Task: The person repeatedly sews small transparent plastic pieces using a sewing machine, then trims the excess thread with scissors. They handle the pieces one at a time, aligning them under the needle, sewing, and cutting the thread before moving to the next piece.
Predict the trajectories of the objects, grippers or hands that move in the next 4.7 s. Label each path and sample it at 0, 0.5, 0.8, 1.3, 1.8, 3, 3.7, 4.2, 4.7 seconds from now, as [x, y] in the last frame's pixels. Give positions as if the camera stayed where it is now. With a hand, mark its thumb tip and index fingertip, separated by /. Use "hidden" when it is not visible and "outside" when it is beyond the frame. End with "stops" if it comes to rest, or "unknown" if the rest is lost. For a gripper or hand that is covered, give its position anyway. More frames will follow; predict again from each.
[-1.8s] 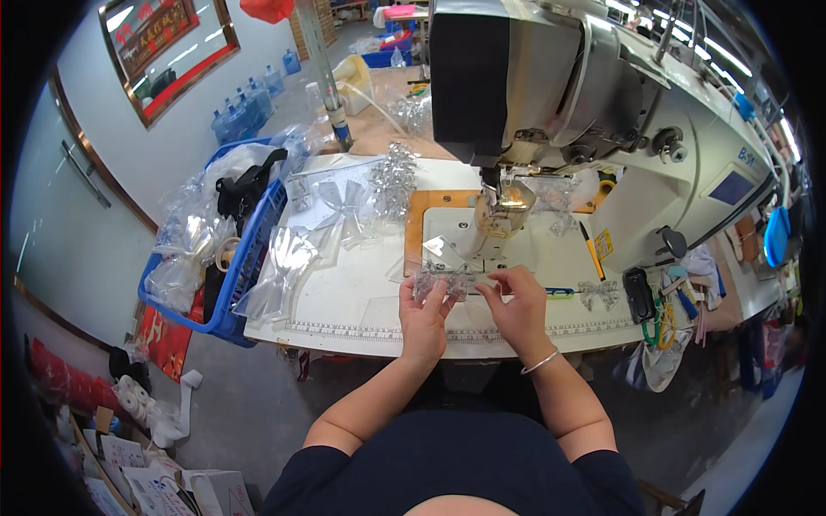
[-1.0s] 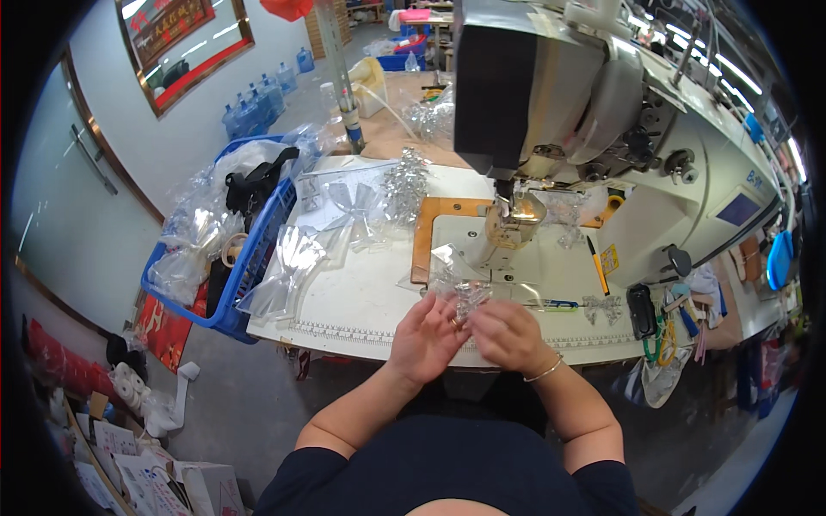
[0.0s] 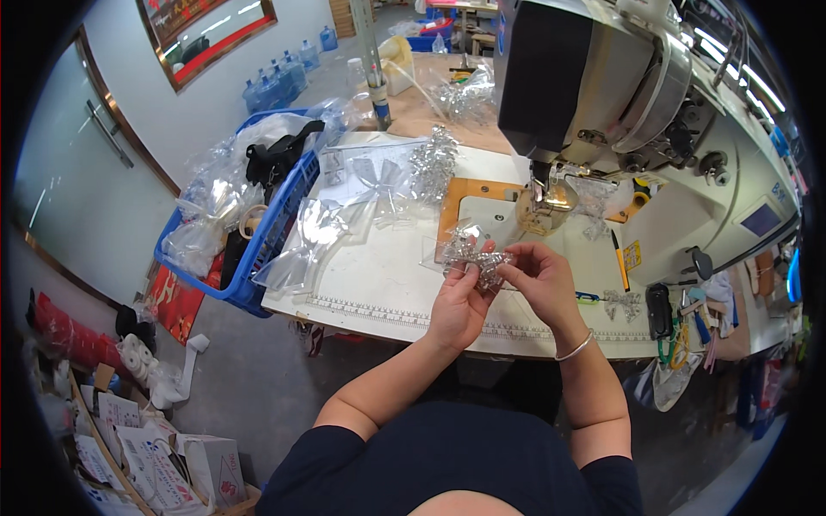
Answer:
left hand: [473, 266]/[473, 237] [468, 269]/[470, 239] [470, 268]/[465, 240] [471, 263]/[463, 241] [470, 263]/[461, 241] [477, 274]/[477, 251] [473, 276]/[475, 258] stops
right hand: [501, 269]/[506, 253] [498, 269]/[505, 253] [494, 273]/[501, 255] [499, 277]/[506, 255] [495, 276]/[503, 253] [488, 287]/[498, 259] [501, 303]/[502, 264] [498, 309]/[499, 267] [501, 310]/[503, 267]

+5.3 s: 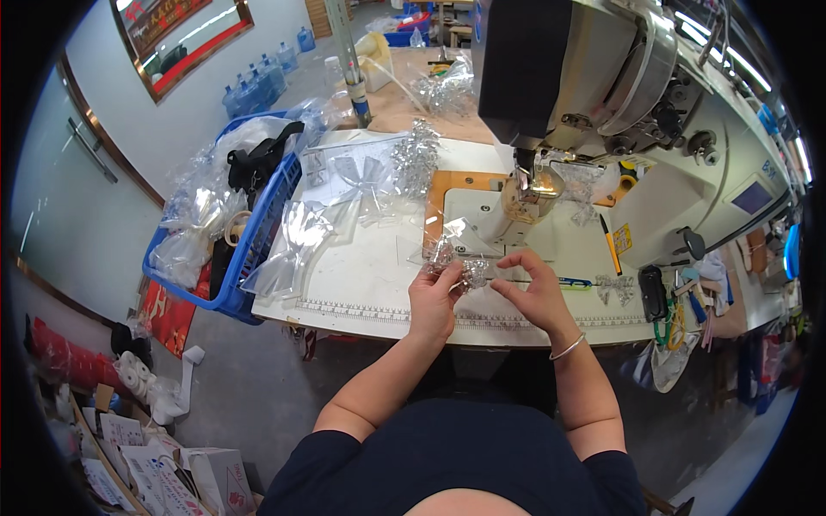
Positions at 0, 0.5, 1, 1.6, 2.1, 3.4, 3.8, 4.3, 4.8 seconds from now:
silver glitter bow with clear plastic backing: [461, 267] [458, 268] [455, 264] [460, 272] [487, 243] [512, 183] stops
left hand: [456, 262]/[453, 254] [455, 264]/[451, 256] [455, 262]/[447, 253] [463, 272]/[457, 262] [491, 250]/[495, 231] [510, 179]/[507, 171] stops
right hand: [495, 286]/[502, 265] [478, 291]/[480, 287] [489, 310]/[487, 284] [493, 301]/[484, 289] [524, 244]/[524, 244] [542, 176]/[544, 183] [540, 178]/[543, 188] [542, 175]/[543, 184] [542, 177]/[542, 179]

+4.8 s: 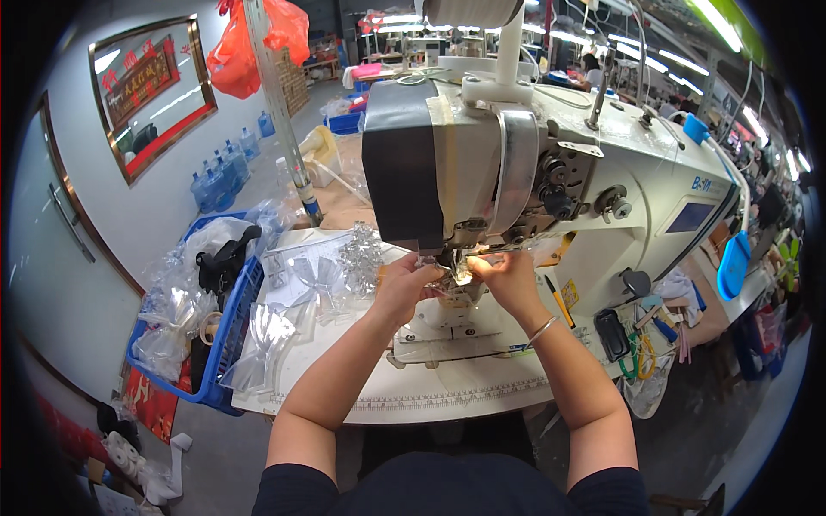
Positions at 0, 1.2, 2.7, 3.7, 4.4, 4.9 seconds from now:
silver glitter bow with clear plastic backing: [448, 275] [385, 345] [447, 373] [438, 374] [438, 373] [406, 354]
green and blue thread snips: [515, 348] [442, 358] [493, 321] [457, 366] [452, 365] [480, 343]
left hand: [438, 269]/[441, 258] [387, 358]/[389, 327] [443, 383]/[434, 366] [435, 385]/[431, 373] [432, 382]/[427, 365] [401, 356]/[371, 318]
right hand: [472, 260]/[474, 261] [450, 371]/[447, 345] [471, 334]/[462, 336] [466, 376]/[479, 364] [463, 373]/[475, 362] [488, 347]/[493, 338]

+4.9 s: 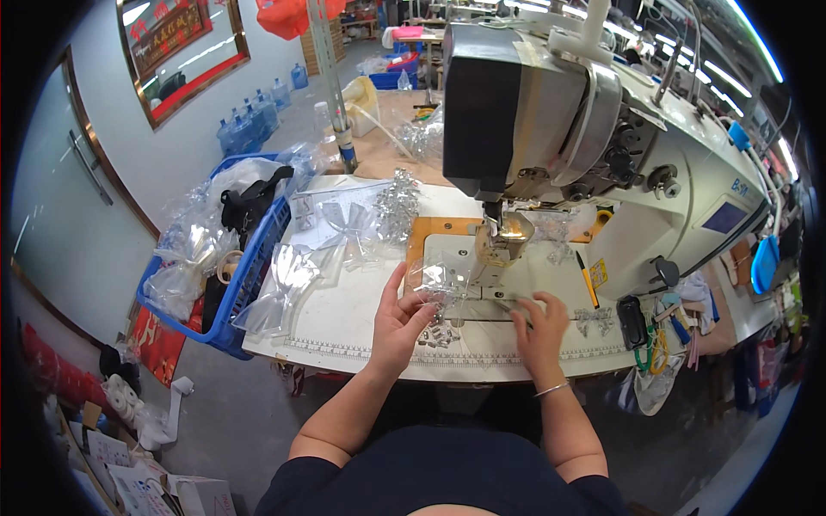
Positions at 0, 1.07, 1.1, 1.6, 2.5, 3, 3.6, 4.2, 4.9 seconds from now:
silver glitter bow with clear plastic backing: [436, 307] [399, 311] [399, 310] [405, 316] hidden hidden hidden hidden hidden
narrow clear plastic strip: hidden hidden hidden hidden hidden hidden [418, 297] [433, 318] [435, 333]
left hand: [432, 308]/[405, 266] [394, 311]/[392, 300] [395, 310]/[393, 300] [400, 314]/[395, 301] [397, 178]/[391, 169] [407, 224]/[401, 213] [437, 320]/[435, 325] [439, 328]/[425, 324] [442, 341]/[425, 318]
right hand: [516, 313]/[523, 304] [441, 319]/[433, 304] [441, 319]/[434, 304] [444, 301]/[440, 299] [522, 334]/[522, 328] [486, 323]/[492, 309] [445, 342]/[445, 326] [451, 338]/[442, 326] [451, 331]/[442, 335]

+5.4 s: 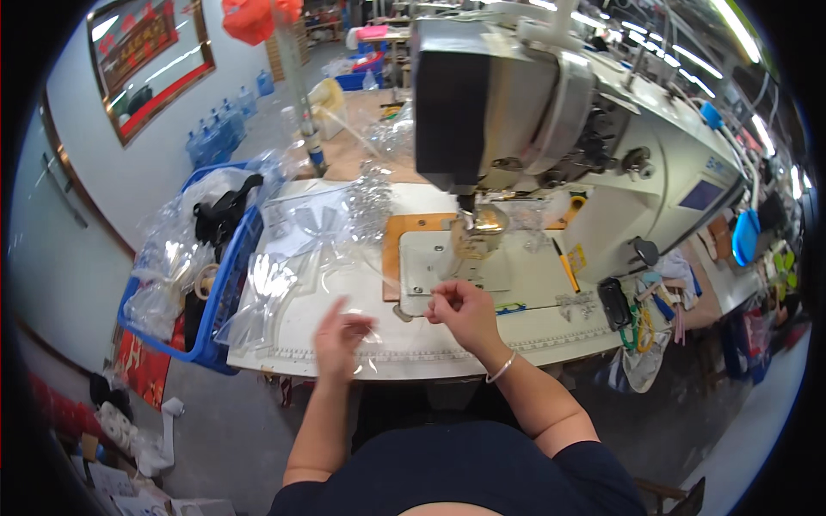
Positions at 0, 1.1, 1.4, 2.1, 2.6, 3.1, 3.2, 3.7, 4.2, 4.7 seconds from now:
narrow clear plastic strip: [365, 346] [381, 338] [412, 347] [421, 316] [422, 320] [421, 318] [422, 318] [427, 319] [430, 319] [433, 324]
silver glitter bow with clear plastic backing: hidden [535, 298] [474, 319] [440, 324] [439, 327] [440, 328] [441, 328] [440, 332] stops
left hand: [345, 316]/[345, 299] [361, 323]/[368, 315] [395, 333]/[398, 320] [430, 327]/[429, 321] [427, 328]/[425, 322] [428, 329]/[425, 322] [429, 328]/[426, 322] [428, 326]/[421, 321] [428, 327]/[426, 325] [429, 332]/[427, 331]
right hand: [436, 298]/[434, 295] [534, 291]/[536, 268] [468, 309]/[467, 291] [444, 308]/[443, 307] [441, 310]/[446, 313] [443, 311]/[445, 310] [443, 310]/[446, 310] [447, 309]/[445, 313] [437, 310]/[437, 313] [441, 298]/[443, 310]

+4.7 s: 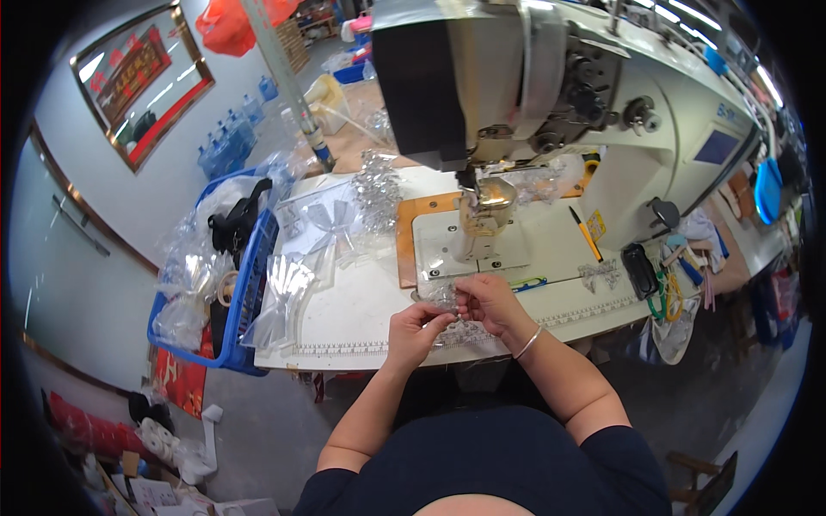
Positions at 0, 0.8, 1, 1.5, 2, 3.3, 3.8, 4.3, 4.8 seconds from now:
narrow clear plastic strip: [452, 307] [441, 306] [437, 305] [434, 306] [431, 305] [437, 311] [450, 321] [457, 325] [462, 329]
silver glitter bow with clear plastic backing: [454, 316] [449, 320] [444, 316] [440, 316] [437, 315] [449, 314] [455, 325] [455, 331] [459, 335]
left hand: [449, 316]/[446, 314] [443, 313]/[437, 316] [438, 314]/[433, 316] [439, 317]/[428, 299] [434, 318]/[418, 277] [448, 324]/[428, 282] [450, 326]/[432, 284] [456, 338]/[453, 295] [457, 339]/[458, 305]
right hand: [457, 280]/[461, 292] [449, 296]/[448, 284] [443, 305]/[446, 288] [450, 288]/[440, 287] [444, 292]/[442, 288] [446, 310]/[448, 287] [454, 329]/[459, 311] [463, 322]/[462, 326] [476, 290]/[463, 318]

